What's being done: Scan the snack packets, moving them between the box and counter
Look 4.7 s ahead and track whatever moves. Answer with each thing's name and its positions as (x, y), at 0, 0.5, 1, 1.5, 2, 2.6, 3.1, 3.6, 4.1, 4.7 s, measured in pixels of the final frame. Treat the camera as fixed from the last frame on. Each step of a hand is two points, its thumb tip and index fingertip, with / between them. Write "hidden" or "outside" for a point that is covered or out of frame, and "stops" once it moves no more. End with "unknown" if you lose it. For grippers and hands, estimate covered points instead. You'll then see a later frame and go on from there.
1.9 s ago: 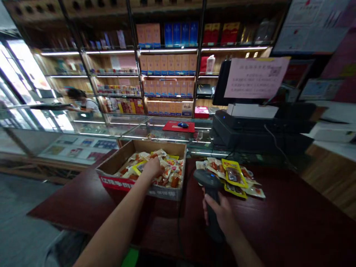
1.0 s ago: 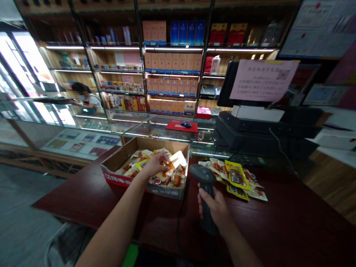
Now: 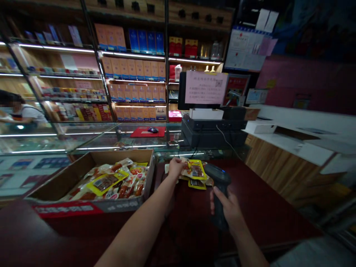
black handheld barcode scanner: (220, 194) (202, 196) (166, 200) (164, 201) (162, 201) (160, 202) (160, 194) (164, 195) (203, 193) (205, 195)
white and orange snack packet: hidden hidden (135, 185) (135, 175) (126, 172) (123, 181) (126, 178) (125, 176) (171, 165) (182, 170)
left hand: (186, 164)/(181, 162) (167, 163)/(164, 163) (143, 189)/(139, 188) (141, 182)/(139, 179) (129, 164)/(135, 167) (133, 170)/(135, 168) (134, 174)/(135, 174) (133, 169)/(133, 170) (172, 163)/(172, 160) (177, 162)/(176, 157)
right hand: (213, 186)/(212, 191) (194, 189)/(194, 190) (158, 194)/(161, 193) (156, 196)/(159, 195) (153, 196)/(156, 195) (151, 197)/(155, 196) (151, 189)/(155, 188) (155, 190)/(159, 190) (196, 186)/(196, 185) (198, 189)/(198, 192)

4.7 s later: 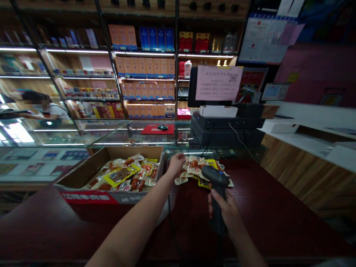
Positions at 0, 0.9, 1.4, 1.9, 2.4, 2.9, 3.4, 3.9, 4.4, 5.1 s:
black handheld barcode scanner: (218, 196) (173, 196) (167, 202) (168, 193) (170, 194) (204, 191) (231, 195) (201, 196) (179, 197) (174, 196)
white and orange snack packet: hidden (140, 183) (138, 170) (142, 174) (141, 173) (174, 161) (199, 163) (195, 164) stops
yellow snack packet: (122, 175) (122, 175) (122, 175) (122, 175) (122, 175) (122, 175) (122, 175) (122, 175) (129, 175) (144, 161)
left hand: (187, 160)/(186, 155) (141, 183)/(141, 176) (141, 165)/(142, 163) (143, 175)/(142, 175) (141, 170)/(138, 171) (172, 164)/(174, 160) (196, 162)/(196, 160) (158, 158)/(158, 157) (127, 179)/(120, 171) (140, 165)/(140, 162)
right hand: (210, 188)/(210, 191) (166, 190)/(168, 188) (160, 197)/(162, 196) (159, 188)/(163, 187) (162, 188)/(165, 187) (196, 183)/(198, 183) (223, 185)/(223, 189) (193, 189)/(194, 188) (170, 190)/(174, 190) (167, 189)/(170, 189)

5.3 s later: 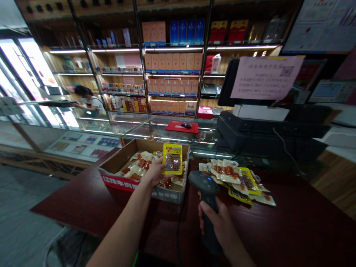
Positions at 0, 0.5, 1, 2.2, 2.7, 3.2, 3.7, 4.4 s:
black handheld barcode scanner: (208, 206) (196, 209) (204, 209) (274, 220) (218, 209) (212, 208) (212, 210) (197, 214)
yellow snack packet: (172, 159) (173, 160) (173, 159) (253, 177) stops
white and orange snack packet: hidden hidden hidden hidden hidden (159, 173) (164, 174) (165, 162)
left hand: (171, 163)/(171, 158) (170, 164)/(172, 159) (170, 162)/(171, 158) (218, 163)/(218, 161) (151, 164)/(150, 165) (159, 171)/(158, 172) (164, 175)/(163, 175) (171, 165)/(168, 159)
right hand: (200, 199)/(199, 198) (188, 203)/(188, 203) (195, 202)/(196, 200) (264, 208)/(256, 206) (211, 200)/(208, 198) (204, 200)/(203, 198) (205, 201)/(204, 200) (188, 207)/(190, 212)

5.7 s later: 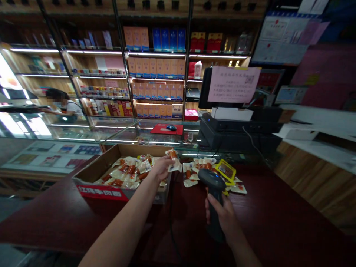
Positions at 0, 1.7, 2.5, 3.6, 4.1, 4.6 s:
black handheld barcode scanner: (215, 201) (189, 203) (193, 207) (182, 195) (192, 197) (233, 196)
white and orange snack packet: (174, 159) (205, 167) (205, 167) (205, 167) (205, 167) hidden
white and orange snack packet: hidden (142, 162) (152, 162) (153, 166) (152, 162) (194, 161)
left hand: (176, 162)/(176, 158) (148, 164)/(144, 162) (148, 170)/(147, 165) (153, 175)/(153, 170) (154, 166)/(149, 165) (196, 160)/(191, 155)
right hand: (207, 192)/(206, 191) (182, 196)/(184, 196) (185, 200)/(186, 199) (173, 188)/(174, 187) (185, 189)/(185, 189) (226, 188)/(224, 188)

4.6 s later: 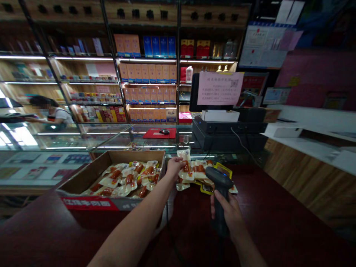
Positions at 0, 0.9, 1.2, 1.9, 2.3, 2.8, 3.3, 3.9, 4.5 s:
black handheld barcode scanner: (221, 197) (183, 203) (168, 203) (165, 201) (163, 202) (169, 202) (211, 195) (209, 200) (174, 203)
white and orange snack packet: (185, 164) (197, 170) (197, 170) (197, 170) (197, 170) (197, 170) hidden hidden hidden
white and orange snack packet: hidden (128, 182) (130, 180) (137, 175) (137, 176) (133, 171) (177, 161) (184, 168) (184, 168)
left hand: (187, 163)/(183, 159) (129, 178)/(124, 178) unknown
right hand: (213, 190)/(213, 190) (175, 195)/(177, 195) (160, 197)/(164, 198) (157, 196)/(160, 196) (154, 196)/(157, 198) (161, 195)/(164, 196) (203, 185)/(204, 187) (202, 191)/(202, 191) (165, 197)/(169, 198)

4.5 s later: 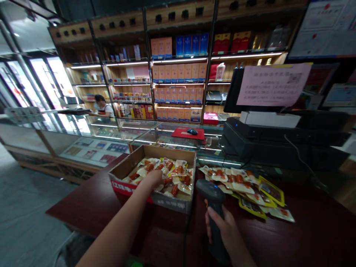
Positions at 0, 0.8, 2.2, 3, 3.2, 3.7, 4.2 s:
black handheld barcode scanner: (215, 214) (209, 219) (194, 216) (282, 231) (281, 232) (238, 218) (212, 214)
white and orange snack packet: (166, 180) (168, 155) (164, 164) (212, 170) (224, 171) stops
white and orange snack packet: hidden hidden hidden hidden hidden (177, 169) (170, 167)
left hand: (161, 183)/(161, 179) (169, 166)/(167, 163) (168, 169)/(164, 165) unknown
right hand: (207, 205)/(206, 206) (201, 209)/(201, 210) (185, 206)/(187, 207) (270, 216)/(263, 217) (270, 216)/(264, 220) (230, 207)/(225, 206) (204, 204)/(204, 205)

